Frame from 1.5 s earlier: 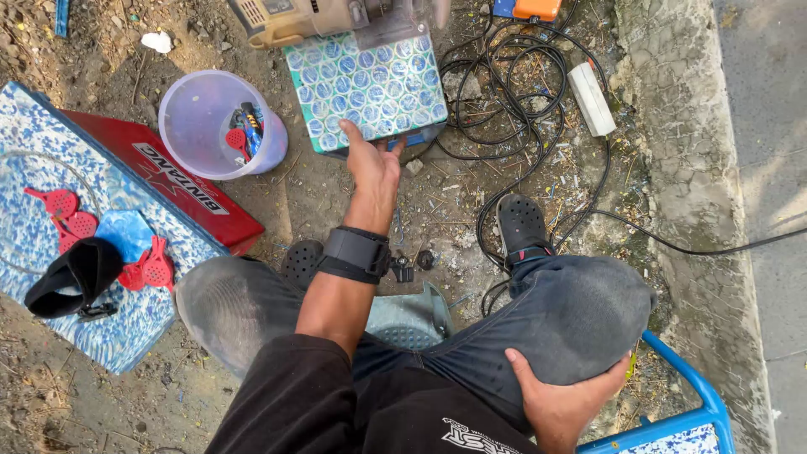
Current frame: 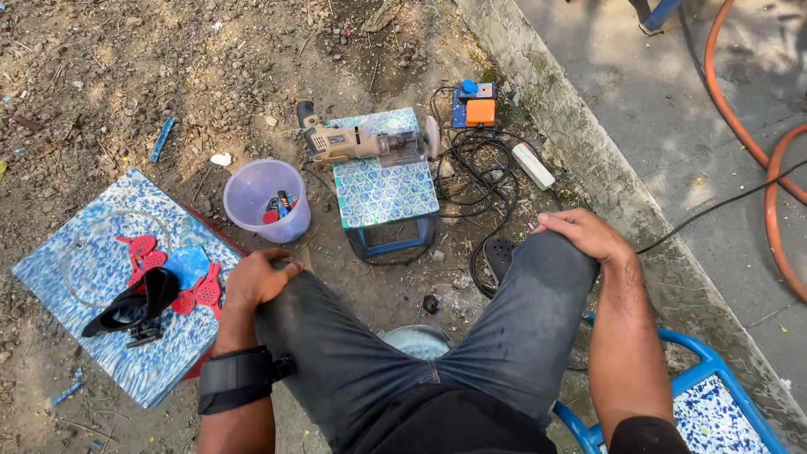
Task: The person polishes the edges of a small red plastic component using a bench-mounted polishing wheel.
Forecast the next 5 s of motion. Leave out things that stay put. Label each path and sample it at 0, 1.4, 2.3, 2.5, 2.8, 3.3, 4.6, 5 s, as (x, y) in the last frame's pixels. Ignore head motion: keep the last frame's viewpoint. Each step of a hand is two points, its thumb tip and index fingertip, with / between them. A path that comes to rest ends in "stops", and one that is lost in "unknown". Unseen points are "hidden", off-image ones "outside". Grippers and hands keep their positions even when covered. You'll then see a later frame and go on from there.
red racket-shaped plastic piece: (271, 217) (271, 217) (271, 217) (271, 217) (271, 217) (271, 217) (284, 241) (218, 185)
left hand: (299, 265)/(284, 253) (298, 229)/(288, 226) (242, 341)/(226, 340) (213, 312)/(200, 309) (277, 271)/(269, 254) (295, 263)/(296, 265) (299, 255)/(303, 255) (251, 227)/(249, 223)
right hand: (543, 223)/(536, 238) (518, 200)/(502, 203) (555, 224)/(542, 230) (558, 238)/(551, 230) (545, 246)/(557, 230) (565, 265)/(578, 254) (519, 246)/(530, 233) (517, 246)/(528, 233)

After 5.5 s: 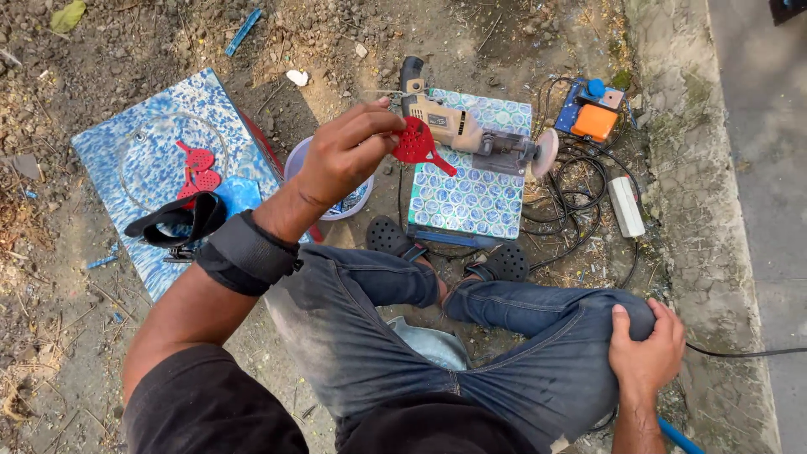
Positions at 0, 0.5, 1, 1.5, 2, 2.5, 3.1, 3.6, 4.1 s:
red racket-shaped plastic piece: (416, 143) (463, 146) (345, 190) (326, 198) stops
left hand: (396, 141)/(386, 143) (422, 149)/(415, 133) (346, 185)/(339, 178) (314, 203)/(313, 205) (296, 200)/(290, 196) (286, 206)/(283, 204) (287, 212)/(286, 211) (291, 208)/(288, 215) (291, 214)/(293, 205)
right hand: (620, 308)/(651, 306) (615, 318)/(651, 313) (607, 330)/(637, 326) (596, 337)/(623, 335) (566, 367)/(596, 362) (562, 373)/(590, 370) (555, 382)/(589, 379) (559, 366)/(589, 363) (566, 351)/(595, 347)

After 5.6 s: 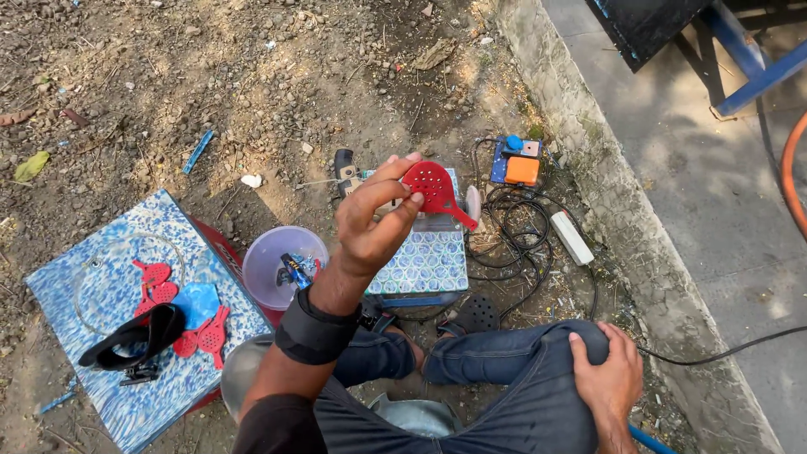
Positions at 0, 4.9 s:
blue and orange switch box: (517, 163) (535, 175)
right hand: (574, 340)/(603, 327) (528, 223)/(535, 228)

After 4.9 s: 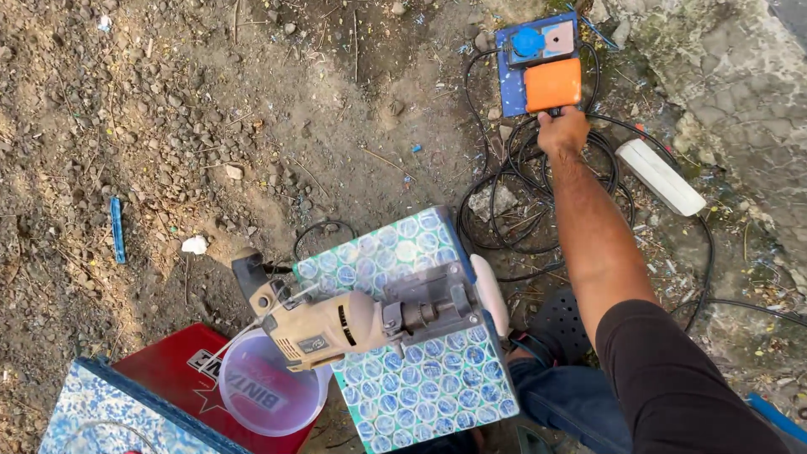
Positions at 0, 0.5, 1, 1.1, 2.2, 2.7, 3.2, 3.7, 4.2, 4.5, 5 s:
red racket-shaped plastic piece: hidden hidden outside outside outside outside (517, 270) (485, 217) (480, 217) (482, 220) (483, 212)
blue and orange switch box: (540, 68) (562, 96) (556, 102) stops
right hand: (539, 115)/(552, 117) (584, 124)/(577, 138) (602, 151)/(581, 163) (603, 158)/(585, 167) outside outside (546, 260)/(535, 244) (493, 208)/(487, 201) (488, 198)/(481, 197) (490, 196)/(483, 194) (494, 189)/(489, 187)

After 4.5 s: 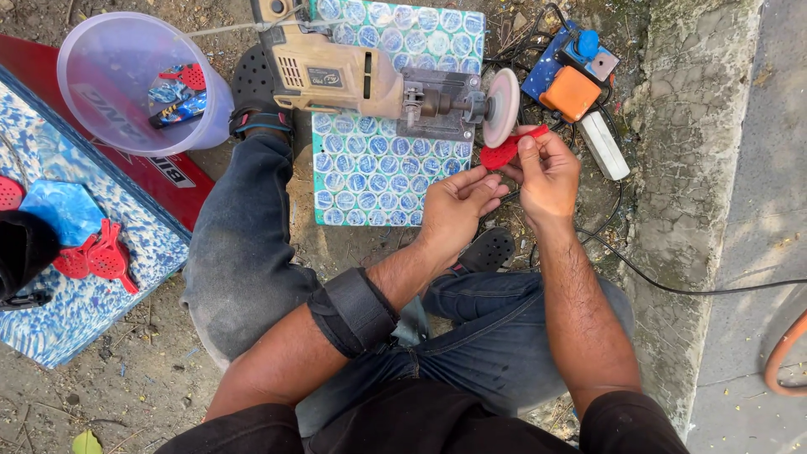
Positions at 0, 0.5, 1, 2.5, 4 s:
left hand: (491, 182)/(489, 167) (498, 183)/(493, 160) (480, 168)/(471, 161) (479, 160)/(475, 153) (481, 163)/(480, 160)
right hand: (527, 137)/(518, 131) (535, 133)/(526, 128) (523, 135)/(508, 134) (510, 143)/(510, 118) (503, 148)/(532, 109)

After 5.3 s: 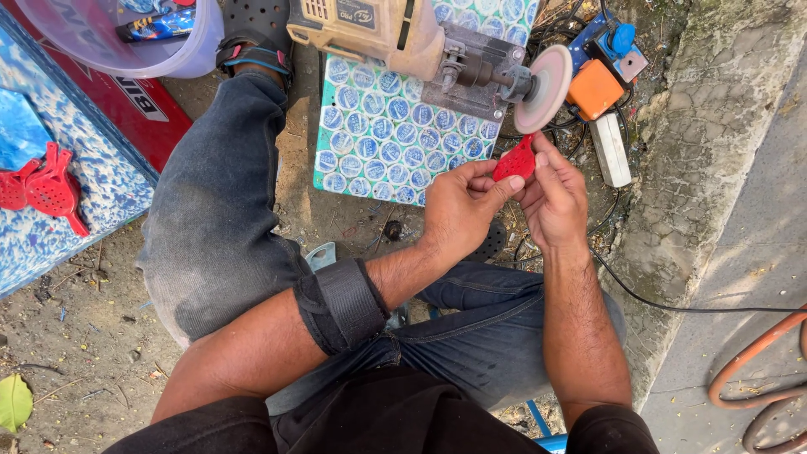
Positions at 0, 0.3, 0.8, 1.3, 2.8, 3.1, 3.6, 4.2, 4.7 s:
red racket-shaped plastic piece: (516, 161) (518, 161) (519, 156) (519, 148) (532, 140) (523, 139) (531, 137) stops
left hand: (519, 184)/(497, 167) (522, 183)/(499, 169) (524, 174)/(502, 159) (516, 163)/(499, 148) (506, 157)/(493, 150) (499, 160)/(486, 146) (504, 157)/(495, 140) (506, 162)/(498, 143) (504, 163)/(495, 149)
right hand: (545, 158)/(530, 132) (547, 158)/(530, 132) (549, 148)/(532, 123) (548, 144)/(543, 115) (540, 145)/(559, 116) (533, 143)/(564, 105) (539, 144)/(571, 126) (541, 143)/(575, 122) (539, 141)/(570, 112)

